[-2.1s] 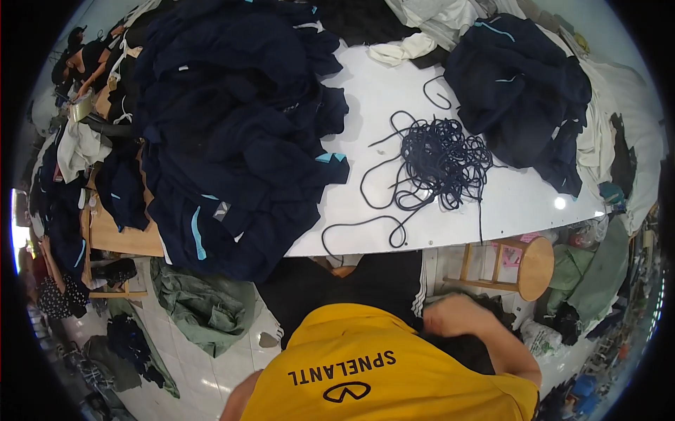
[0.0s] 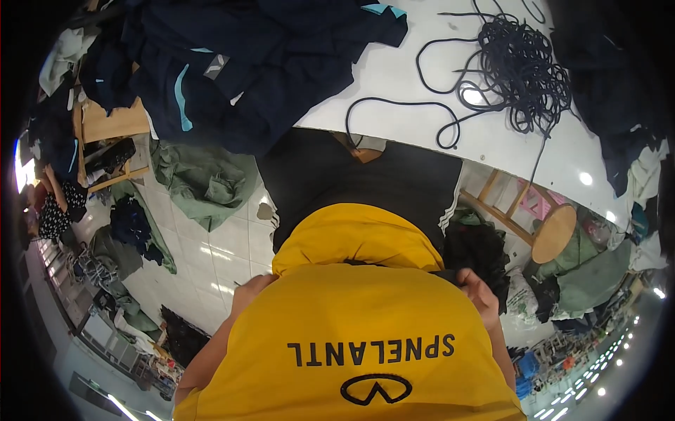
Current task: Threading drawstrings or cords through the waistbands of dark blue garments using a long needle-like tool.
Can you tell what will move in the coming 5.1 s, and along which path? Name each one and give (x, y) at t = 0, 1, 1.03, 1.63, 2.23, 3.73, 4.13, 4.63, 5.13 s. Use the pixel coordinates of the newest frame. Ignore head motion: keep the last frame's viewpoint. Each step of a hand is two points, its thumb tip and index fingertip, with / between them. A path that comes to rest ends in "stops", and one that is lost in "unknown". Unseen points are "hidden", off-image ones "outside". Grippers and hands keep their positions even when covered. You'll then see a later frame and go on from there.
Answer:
long metal threading needle: (238, 284) (311, 207) (312, 207) hidden hidden hidden hidden hidden hidden
left hand: (281, 289)/(273, 271) (399, 255)/(392, 233) (405, 256)/(394, 236) (396, 249)/(394, 231) (380, 248)/(389, 231) (390, 226)/(374, 248) (389, 234)/(373, 254) (388, 229)/(374, 251) (385, 194)/(376, 221)
right hand: (476, 287)/(454, 278) (411, 214)/(402, 203) (411, 210)/(402, 200) (410, 252)/(395, 217) (394, 249)/(394, 217) (388, 255)/(390, 226) (386, 267)/(389, 235) (401, 264)/(408, 235) (425, 272)/(433, 253)

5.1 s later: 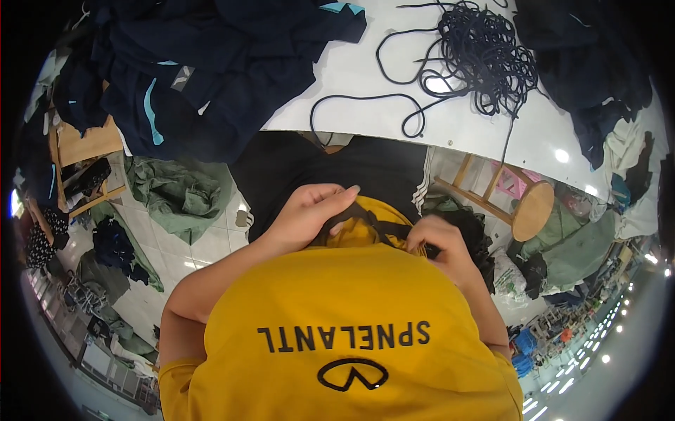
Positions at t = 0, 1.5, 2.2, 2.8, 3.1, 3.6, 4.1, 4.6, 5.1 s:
long metal threading needle: hidden hidden hidden hidden hidden (263, 189) (285, 175) (287, 200) (293, 186)
left hand: (355, 187)/(349, 214) (381, 230)/(373, 233) (385, 230)/(385, 217) (357, 237)/(347, 218) (351, 239)/(351, 225) (347, 233)/(348, 226) (351, 228)/(349, 222) (366, 217)/(361, 208) (365, 227)/(390, 211)
right hand: (404, 260)/(410, 241) (389, 240)/(393, 240) (388, 240)/(401, 231) (386, 231)/(389, 222) (382, 233)/(390, 223) (381, 232)/(389, 222) (384, 230)/(392, 222) (389, 252)/(417, 227) (392, 247)/(398, 243)

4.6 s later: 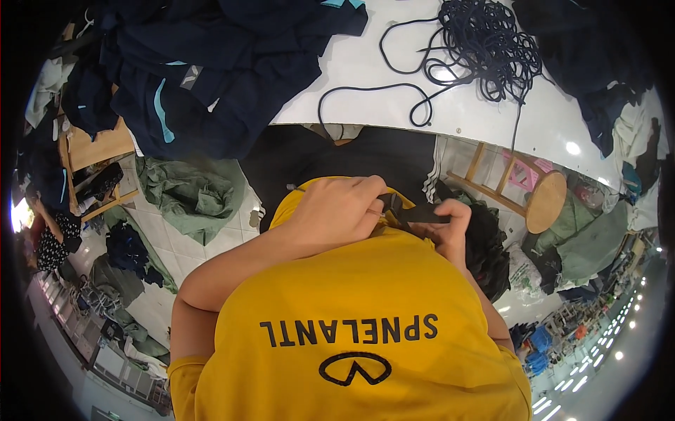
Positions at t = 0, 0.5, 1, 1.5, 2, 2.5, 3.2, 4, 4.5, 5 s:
long metal threading needle: (297, 189) (303, 174) (309, 156) (303, 173) (305, 178) (303, 174) (301, 178) (283, 194) (292, 158) (303, 151)
left hand: (377, 204)/(372, 196) (376, 215)/(401, 198) (370, 199)/(387, 191) (372, 200)/(381, 192) (372, 200)/(382, 190) (372, 199)/(382, 190) (369, 209)/(394, 188) (374, 217)/(383, 207) (370, 207)/(374, 196) (374, 199)/(374, 195)
right hand: (401, 241)/(429, 215) (404, 235)/(410, 230) (404, 246)/(412, 227) (406, 242)/(410, 226) (411, 236)/(414, 223) (470, 204)/(497, 202) (402, 222)/(421, 225) (424, 208)/(425, 219) (402, 232)/(414, 220) (395, 223)/(405, 199)

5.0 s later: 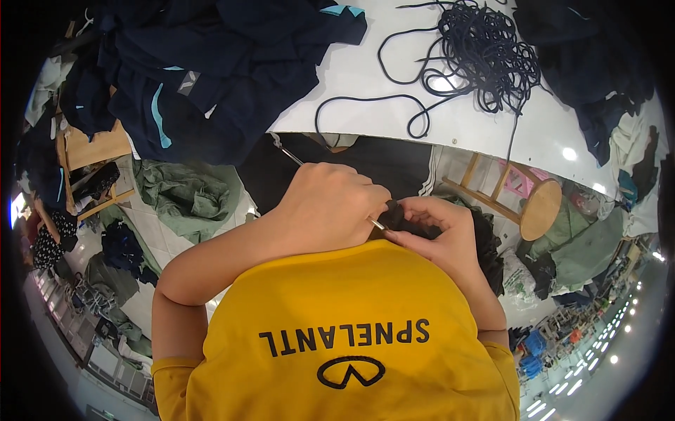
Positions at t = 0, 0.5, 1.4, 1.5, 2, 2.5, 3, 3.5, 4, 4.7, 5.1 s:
long metal threading needle: (299, 162) (297, 171) (324, 176) (337, 161) (319, 181) (284, 169) (257, 159) (267, 140) (284, 157) (286, 167) (286, 160)
left hand: (369, 212)/(369, 207) (372, 211)/(369, 213) (415, 248)/(392, 225) (411, 251)/(393, 228) (388, 259)/(367, 239) (313, 141)/(332, 141) (190, 151)/(202, 143) (202, 116)/(213, 112) (223, 124)/(231, 124) (230, 132)/(239, 134) (229, 127)/(237, 129)
right hand: (389, 235)/(399, 211) (390, 242)/(401, 218) (420, 198)/(433, 224) (423, 202)/(430, 224) (452, 226)/(466, 249) (379, 153)/(378, 140) (343, 137)/(341, 132) (392, 118)/(395, 104) (469, 117)/(472, 115) (445, 28)/(451, 30) (411, 15)/(413, 4)

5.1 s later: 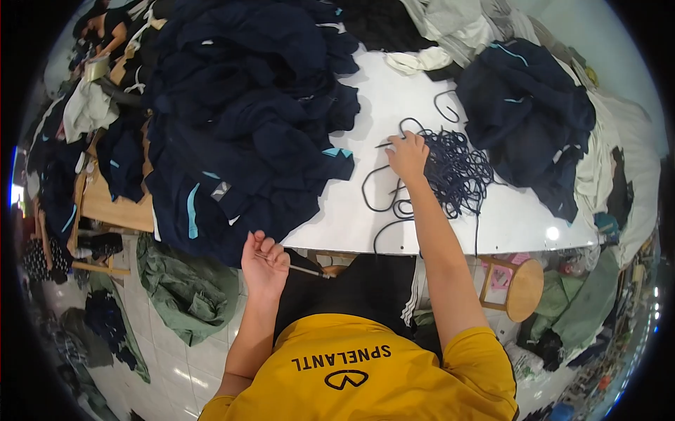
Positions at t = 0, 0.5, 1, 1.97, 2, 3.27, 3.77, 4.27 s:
long metal threading needle: (293, 266) (259, 234) (269, 246) (293, 261) (295, 259) (565, 348) (558, 259) (516, 191)
single navy drawstring: (386, 145) (356, 223) (360, 240) (359, 230) (362, 228) (498, 195) (488, 150) (477, 151)
tangled bunch of navy drawstrings: (451, 168) (451, 168) (451, 168) (451, 168) (451, 168) (404, 166) (403, 156) (410, 179)
left hand: (251, 233)/(258, 235) (199, 220)/(204, 216) (201, 225)/(214, 224) (231, 242)/(267, 252) (233, 239)/(269, 249) (335, 14)/(347, 33) outside unknown
right hand: (389, 150)/(390, 141) (346, 239)/(341, 222) (338, 253)/(333, 245) (377, 214)/(369, 211) (390, 206)/(383, 198) (583, 358)/(582, 360) (552, 270)/(553, 259) (491, 207)/(481, 199)

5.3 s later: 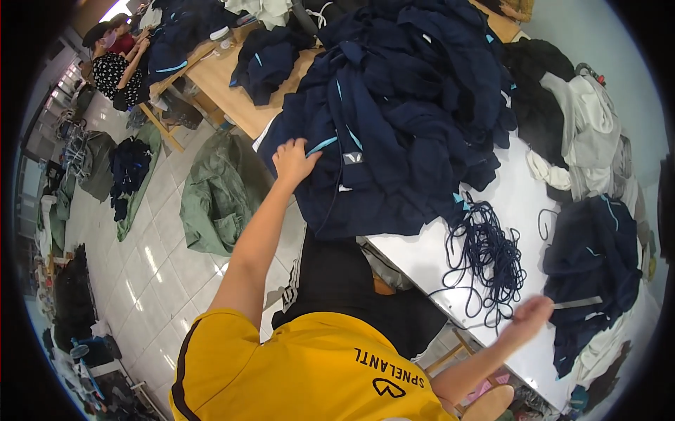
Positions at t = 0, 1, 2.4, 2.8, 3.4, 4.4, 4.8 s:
long metal threading needle: (570, 304) hidden (465, 194) (470, 172) (515, 198) (494, 206) (428, 211)
single navy drawstring: (464, 290) hidden (414, 276) (408, 243) (423, 272) (414, 267) (437, 289)
navy pants with light blue stripe: (343, 179) (462, 165) (340, 158) (380, 181) (389, 204) (374, 187) (368, 183)
right hand: (548, 301)/(534, 304) (451, 215)/(464, 210) (420, 220)/(431, 219) (428, 206)/(440, 188) (508, 219)/(495, 218) (443, 221)/(457, 211) (383, 232)/(408, 226)

